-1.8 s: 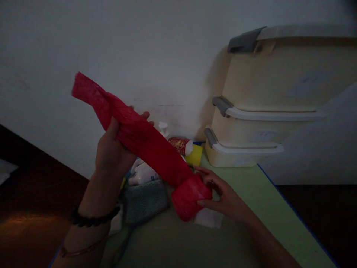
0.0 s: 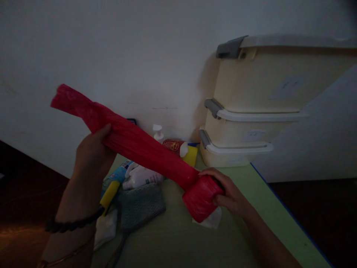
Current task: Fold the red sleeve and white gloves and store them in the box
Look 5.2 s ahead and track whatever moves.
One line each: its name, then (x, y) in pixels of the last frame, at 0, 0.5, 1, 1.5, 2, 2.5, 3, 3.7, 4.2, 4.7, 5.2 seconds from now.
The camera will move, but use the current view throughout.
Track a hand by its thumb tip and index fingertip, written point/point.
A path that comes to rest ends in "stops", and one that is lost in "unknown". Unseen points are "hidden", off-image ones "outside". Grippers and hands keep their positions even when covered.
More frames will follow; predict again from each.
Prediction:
roll of red plastic bags: (196, 194) (197, 194) (213, 203) (209, 196) (202, 193) (204, 183) (208, 176) (196, 171) (195, 173) (192, 187) (200, 189)
left hand: (113, 125)/(111, 118) (114, 125)/(110, 121) (125, 136)/(93, 104) (200, 201)/(193, 189) (195, 187)/(187, 184) (200, 211)/(196, 161) (196, 188)/(197, 151) (187, 182)/(190, 160) (181, 183)/(183, 152) (184, 212)/(188, 148) (199, 211)/(200, 163)
right hand: (213, 199)/(201, 176) (212, 202)/(199, 179) (231, 189)/(210, 173) (228, 173)/(208, 169) (222, 183)/(200, 175) (221, 186)/(211, 164) (237, 181)/(217, 174) (215, 184)/(204, 174) (214, 187)/(207, 182) (216, 197)/(196, 181) (206, 187)/(202, 169)

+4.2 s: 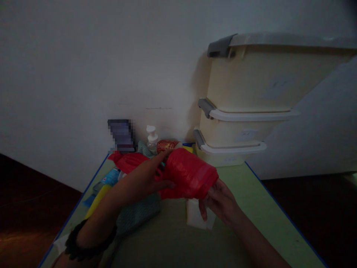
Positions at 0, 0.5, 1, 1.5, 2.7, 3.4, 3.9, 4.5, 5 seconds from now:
roll of red plastic bags: (189, 175) (184, 190) (193, 191) (196, 178) (194, 188) (196, 185) (193, 188) (197, 182) (197, 185)
left hand: (174, 185)/(176, 153) (175, 216)/(180, 150) (191, 215)/(191, 165) (194, 200)/(185, 162) (182, 176)/(187, 165) (198, 223)/(193, 157) (188, 217)/(195, 161) (196, 210)/(183, 150) (195, 208)/(186, 156)
right hand: (207, 189)/(200, 183) (209, 199)/(189, 183) (199, 188)/(196, 170) (220, 189)/(199, 167) (216, 182)/(192, 202) (214, 178)/(181, 190) (198, 224)/(201, 159) (215, 200)/(203, 161) (215, 206)/(200, 162)

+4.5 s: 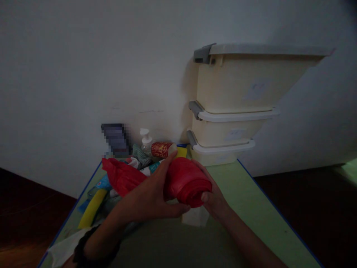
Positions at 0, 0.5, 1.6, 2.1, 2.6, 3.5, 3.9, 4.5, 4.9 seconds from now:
roll of red plastic bags: (187, 182) (188, 185) (192, 179) (204, 175) (218, 167) (203, 179) (196, 185) (199, 183) (190, 186)
left hand: (186, 208)/(174, 152) (185, 206)/(178, 157) (174, 200)/(174, 171) unknown
right hand: (204, 197)/(194, 161) (203, 203)/(192, 162) (211, 190)/(200, 158) (235, 166)/(218, 162) (248, 157)/(228, 144) (226, 185)/(213, 174) (210, 177)/(192, 174) (215, 181)/(197, 178) (199, 187)/(188, 172)

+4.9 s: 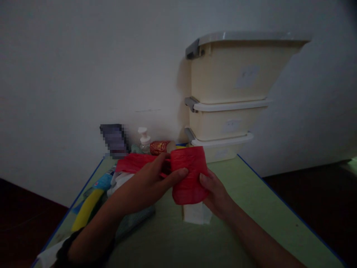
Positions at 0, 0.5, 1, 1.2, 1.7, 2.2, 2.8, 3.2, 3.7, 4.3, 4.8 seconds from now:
roll of red plastic bags: (189, 174) (185, 179) (181, 170) (181, 169) (181, 191) (183, 183) (185, 178) (180, 183) stops
left hand: (186, 172)/(182, 168) (186, 175)/(184, 157) (185, 219)/(176, 141) (183, 198)/(177, 138) (171, 216)/(189, 156) (175, 223)/(179, 151) (178, 210)/(183, 147) (178, 214)/(183, 146) (178, 214)/(185, 148) (176, 210)/(185, 150) (175, 212)/(180, 146)
right hand: (198, 174)/(186, 162) (195, 171)/(186, 163) (183, 200)/(191, 152) (186, 199)/(189, 154) (178, 229)/(191, 154) (181, 220)/(194, 155) (185, 222)/(200, 152) (181, 221)/(197, 150) (179, 221)/(193, 153) (179, 223)/(191, 154) (179, 221)/(190, 156)

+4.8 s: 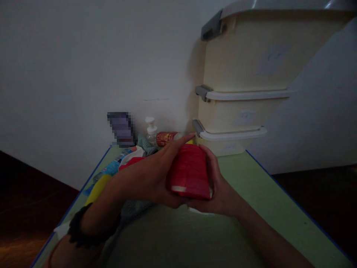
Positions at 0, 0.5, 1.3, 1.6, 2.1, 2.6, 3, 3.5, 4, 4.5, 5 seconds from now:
roll of red plastic bags: (189, 172) (189, 171) (189, 172) (188, 174) (187, 174) (196, 171) (199, 169) (202, 173) (207, 161) (204, 163) (196, 155)
left hand: (183, 200)/(192, 135) (187, 208)/(191, 133) (184, 205)/(190, 135) (182, 203)/(191, 138) (183, 202)/(192, 137) (185, 202)/(196, 143) (188, 188)/(193, 140) (186, 176)/(199, 155) (192, 177)/(195, 177) (192, 185)/(197, 185) (195, 171)/(186, 153)
right hand: (186, 209)/(200, 146) (188, 210)/(202, 145) (187, 208)/(201, 145) (187, 207)/(199, 146) (187, 209)/(199, 146) (202, 191)/(209, 142) (202, 179)/(202, 148) (200, 181)/(196, 162) (213, 163)/(203, 153) (213, 158)/(203, 156) (207, 178)/(187, 154)

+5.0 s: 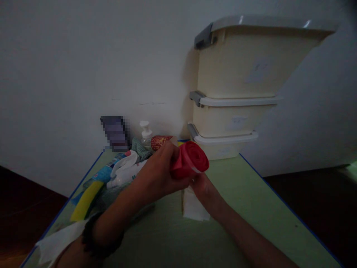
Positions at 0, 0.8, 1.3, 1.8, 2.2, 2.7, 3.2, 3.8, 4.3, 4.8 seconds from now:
roll of red plastic bags: (190, 160) (187, 184) (193, 179) (194, 179) (193, 174) (194, 175) (207, 177) (218, 171) (215, 170) (202, 190)
red and gold paper cup sleeve: (163, 142) (163, 142) (163, 142) (163, 142) (168, 144) (172, 136) (156, 175) (175, 193) (185, 206) (181, 219)
left hand: (189, 177)/(180, 158) (184, 185)/(179, 172) (186, 175)/(183, 168) (174, 159)/(168, 159) (165, 145)/(177, 134) (171, 147)/(164, 118) (166, 191)/(148, 158) (180, 214)/(163, 168) (193, 241)/(184, 178) (192, 254)/(192, 187)
right hand: (200, 184)/(181, 159) (187, 197)/(178, 171) (201, 177)/(186, 168) (197, 170)/(187, 170) (194, 167)/(189, 168) (195, 167)/(187, 165) (217, 166)/(201, 168) (230, 162)/(209, 160) (231, 165)/(211, 154) (207, 186)/(195, 180)

